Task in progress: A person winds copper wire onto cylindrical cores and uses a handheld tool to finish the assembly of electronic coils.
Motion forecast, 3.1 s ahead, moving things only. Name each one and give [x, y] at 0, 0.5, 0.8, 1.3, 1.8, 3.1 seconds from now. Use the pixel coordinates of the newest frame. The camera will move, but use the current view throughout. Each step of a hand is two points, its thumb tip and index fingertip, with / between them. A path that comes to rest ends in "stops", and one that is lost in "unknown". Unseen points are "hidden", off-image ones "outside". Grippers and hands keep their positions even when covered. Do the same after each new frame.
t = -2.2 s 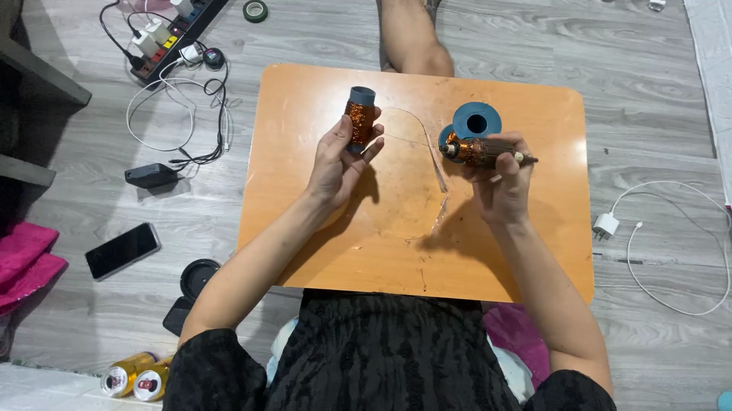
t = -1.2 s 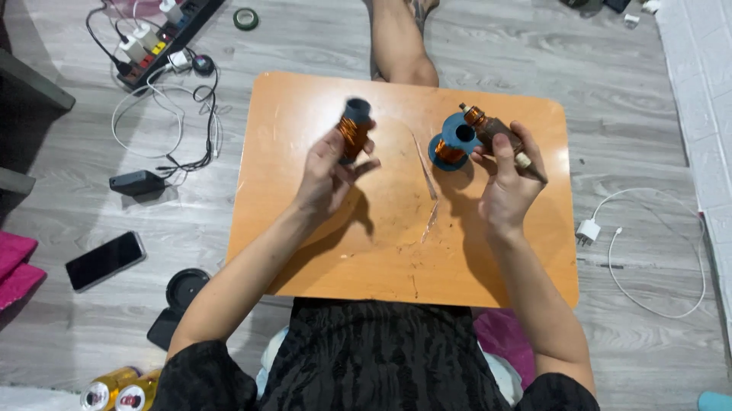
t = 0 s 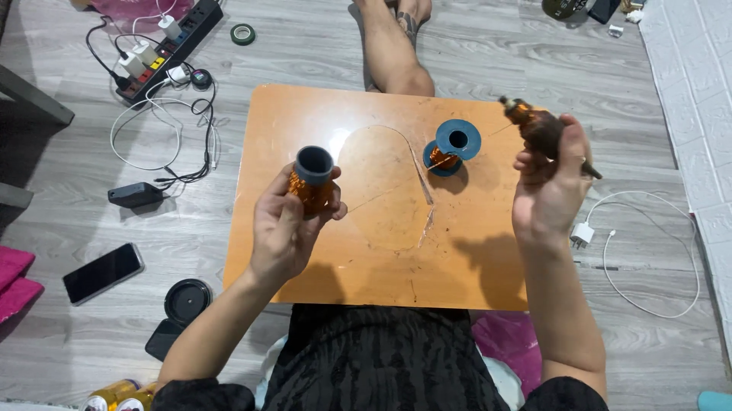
gray tube wound with copper wire: [311, 183] [262, 114] [284, 186] [219, 98] [296, 206] [222, 168]
brown spindle tool with metal shaft and copper winding: [544, 134] [495, 215] [542, 152] [501, 214] [577, 136] [589, 190]
left hand: [288, 195]/[315, 159] [240, 107]/[265, 101] [264, 196]/[293, 161] [200, 93]/[223, 79] [279, 203]/[306, 193] [209, 162]/[233, 153]
right hand: [577, 129]/[563, 122] [485, 205]/[486, 203] [568, 146]/[553, 137] [497, 203]/[497, 197] [610, 135]/[571, 141] [619, 178]/[580, 182]

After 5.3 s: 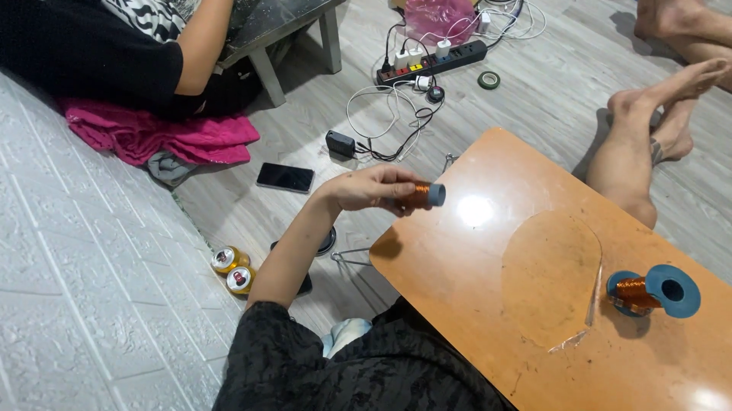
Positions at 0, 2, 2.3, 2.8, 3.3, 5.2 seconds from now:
gray tube wound with copper wire: [420, 195] [309, 142] [325, 127] [309, 93] [308, 92] hidden
brown spindle tool with metal shaft and copper winding: hidden outside outside outside outside [707, 280]
left hand: [411, 184]/[429, 187] [310, 141]/[320, 139] [323, 122]/[333, 119] [305, 94]/[317, 86] [297, 80]/[315, 77] unknown

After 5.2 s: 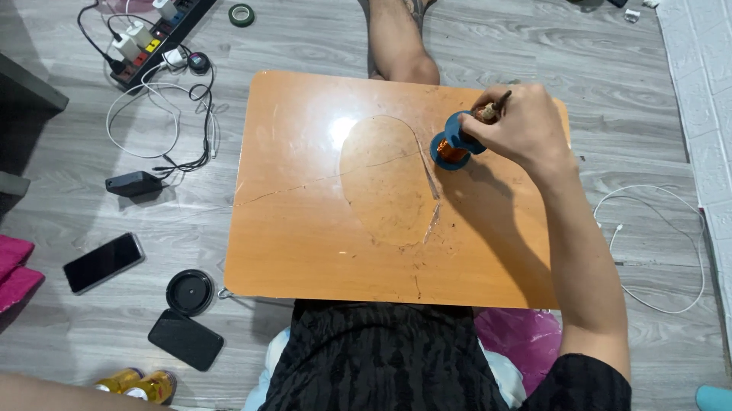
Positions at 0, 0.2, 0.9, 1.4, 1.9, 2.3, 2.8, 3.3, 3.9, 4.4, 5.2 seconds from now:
gray tube wound with copper wire: hidden hidden [383, 151] [387, 150] [390, 157] [399, 165] [413, 189] [417, 201] [416, 201] [413, 201] [395, 163]
right hand: [462, 117]/[480, 115] [481, 131]/[534, 123] [404, 191]/[397, 164] [428, 173]/[414, 170] [415, 188]/[402, 190] [419, 193]/[410, 195] [445, 175]/[433, 176] [436, 176]/[434, 174] [439, 178]/[434, 175] [436, 176]/[430, 171] [434, 177]/[418, 175]

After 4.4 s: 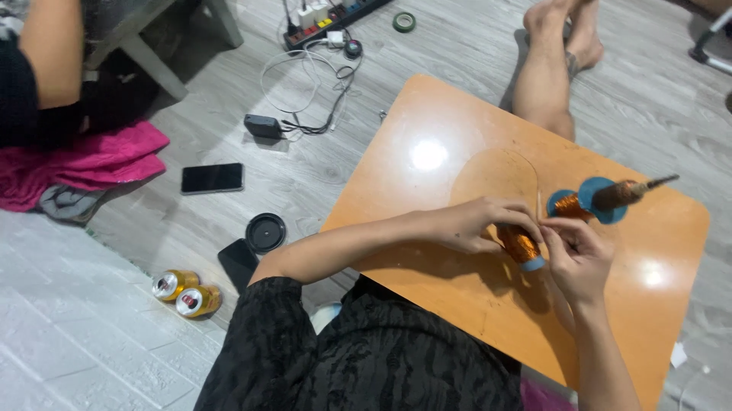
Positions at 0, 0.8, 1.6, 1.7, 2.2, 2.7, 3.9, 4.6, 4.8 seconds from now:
gray tube wound with copper wire: [519, 244] [519, 202] [521, 211] [515, 233] [517, 203] [519, 247] [523, 233] [521, 275] [490, 218]
brown spindle tool with metal shaft and copper winding: [620, 194] [620, 194] [620, 194] [620, 194] [620, 194] [620, 194] [618, 197] [638, 225] [637, 242]
left hand: [500, 253]/[538, 239] [520, 221]/[532, 189] [520, 226]/[536, 197] [515, 247]/[534, 223] [522, 222]/[525, 189] [512, 260]/[530, 235] [532, 242]/[539, 221] [542, 301]/[549, 261] [509, 246]/[502, 202]
right hand: [548, 230]/[544, 224] [555, 230]/[539, 222] [557, 240]/[541, 234] [563, 241]/[544, 230] [528, 248]/[514, 247] [547, 235]/[534, 230] [595, 201]/[633, 192] [631, 218]/[634, 225] [666, 243]/[648, 246]

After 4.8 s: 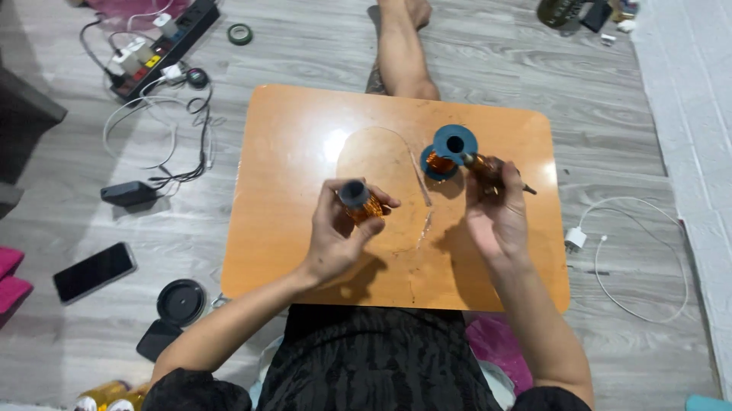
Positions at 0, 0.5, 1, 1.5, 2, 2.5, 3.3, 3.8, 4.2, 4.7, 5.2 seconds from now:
gray tube wound with copper wire: [360, 202] [328, 204] [303, 224] [318, 211] [281, 156] [346, 280] [282, 158] [389, 309] [334, 212] [235, 155] [316, 278]
brown spindle tool with metal shaft and copper winding: [489, 170] [478, 194] [497, 205] [495, 220] [478, 224] [530, 189] [501, 210] [509, 173] [519, 191] [512, 195] [558, 158]
left hand: [386, 221]/[365, 183] [355, 228]/[331, 178] [324, 247]/[309, 198] [323, 211]/[324, 187] [295, 168]/[281, 127] [349, 292]/[360, 256] [281, 161]/[285, 122] [385, 327]/[404, 300] [355, 233]/[341, 207] [242, 163]/[240, 115] [320, 302]/[327, 281]
right hand: [510, 162]/[501, 169] [480, 187]/[495, 200] [515, 188]/[501, 201] [521, 217]/[502, 224] [447, 221]/[474, 228] [522, 188]/[547, 194] [469, 213]/[494, 213] [511, 172]/[520, 180] [539, 169]/[517, 184] [490, 192]/[518, 196] [589, 153]/[559, 151]

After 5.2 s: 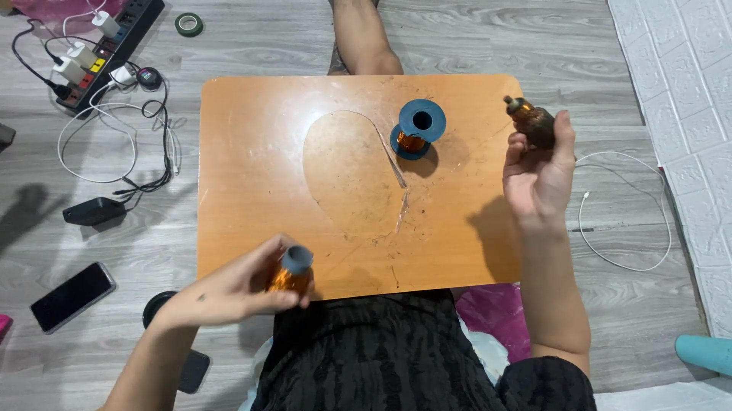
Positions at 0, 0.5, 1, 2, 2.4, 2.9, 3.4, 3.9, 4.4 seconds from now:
gray tube wound with copper wire: [292, 274] [185, 155] [172, 277] [76, 197] [150, 308] [265, 271] [359, 161] [343, 156] [333, 147]
brown spindle tool with metal shaft and copper winding: [534, 123] [520, 171] [540, 122] [505, 121] [468, 102] [434, 108] [426, 110] stops
left hand: [297, 299]/[305, 275] [211, 168]/[190, 133] [183, 307]/[198, 249] [68, 207]/[80, 162] [161, 333]/[173, 284] [274, 303]/[293, 260] [375, 184]/[368, 144] [358, 173]/[353, 138] [354, 163]/[341, 129]
right hand: [566, 115]/[537, 115] [511, 157]/[521, 161] [535, 114]/[562, 115] [490, 111]/[508, 119] [453, 102]/[467, 91] [407, 113]/[433, 103] [377, 186]/[392, 139] [364, 186]/[357, 166] [383, 176]/[370, 178]

